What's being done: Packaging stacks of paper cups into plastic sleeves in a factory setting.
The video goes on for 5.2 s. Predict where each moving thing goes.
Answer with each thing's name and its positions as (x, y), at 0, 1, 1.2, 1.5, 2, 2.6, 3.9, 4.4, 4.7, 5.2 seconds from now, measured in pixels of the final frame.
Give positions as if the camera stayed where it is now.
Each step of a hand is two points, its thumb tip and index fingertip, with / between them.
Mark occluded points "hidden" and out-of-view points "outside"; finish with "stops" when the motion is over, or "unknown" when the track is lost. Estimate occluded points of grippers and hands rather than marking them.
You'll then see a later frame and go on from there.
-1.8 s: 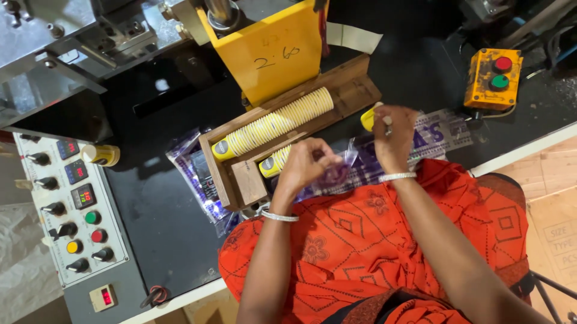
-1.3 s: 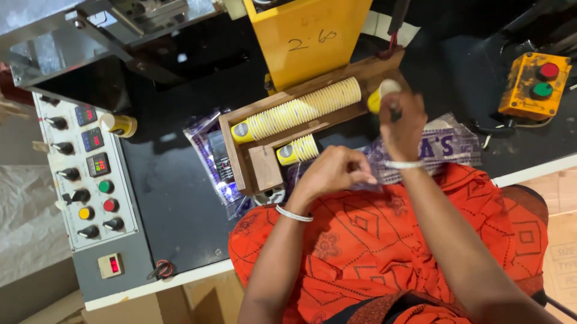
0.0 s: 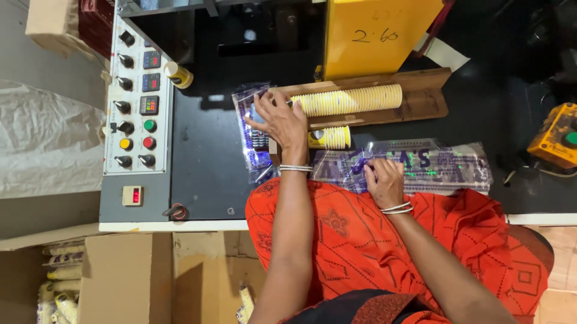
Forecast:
left hand: (296, 104)/(282, 96) (308, 106)/(307, 101) (313, 104)/(308, 101) (316, 103)/(312, 99) (324, 101)/(320, 97) (332, 102)/(328, 99) (352, 102)/(347, 97) (357, 101)/(352, 95) (360, 102)/(357, 96) (366, 101)/(363, 98)

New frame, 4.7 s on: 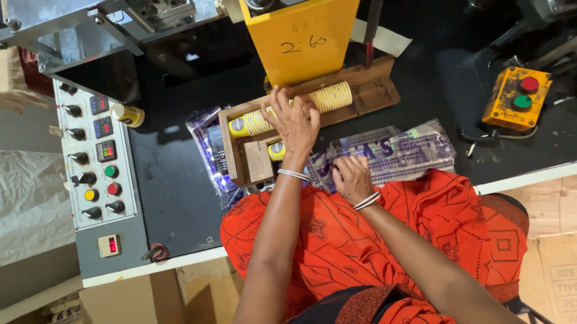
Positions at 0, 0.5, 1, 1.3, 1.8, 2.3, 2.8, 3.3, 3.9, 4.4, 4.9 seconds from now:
long stack of yellow paper cups: (290, 111) (290, 111) (290, 111) (290, 111) (290, 111) (290, 111) (290, 111) (290, 111) (293, 113) (301, 109) (375, 215)
clear purple-printed plastic sleeve: (386, 149) (386, 149) (386, 149) (386, 149) (386, 149) (386, 149) (354, 162) (320, 164) (327, 142) (292, 139) (308, 168)
left hand: (312, 108)/(308, 103) (318, 105)/(314, 103) (325, 106)/(320, 100) (328, 100)/(320, 96) (335, 98)/(329, 94) (337, 99)/(338, 93) (320, 154)/(314, 144) (295, 141)/(294, 141) (294, 132)/(299, 128) (269, 124)/(264, 125) (315, 140)/(310, 145)
right hand: (333, 169)/(336, 165) (336, 171)/(336, 167) (334, 170)/(335, 167) (336, 171)/(336, 166) (337, 171)/(336, 167) (332, 170)/(335, 167) (333, 143)/(330, 142) (335, 132)/(329, 129) (353, 88)/(365, 77) (342, 119)/(344, 87) (399, 215)/(373, 192)

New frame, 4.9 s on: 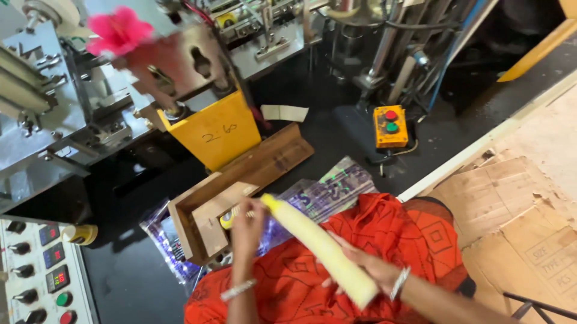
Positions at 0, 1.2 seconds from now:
long stack of yellow paper cups: (320, 248) (385, 276)
clear purple-printed plastic sleeve: (268, 232) (329, 204)
left hand: (261, 205)/(260, 210) (367, 241)/(368, 237)
right hand: (344, 243)/(323, 233) (353, 225)/(342, 225)

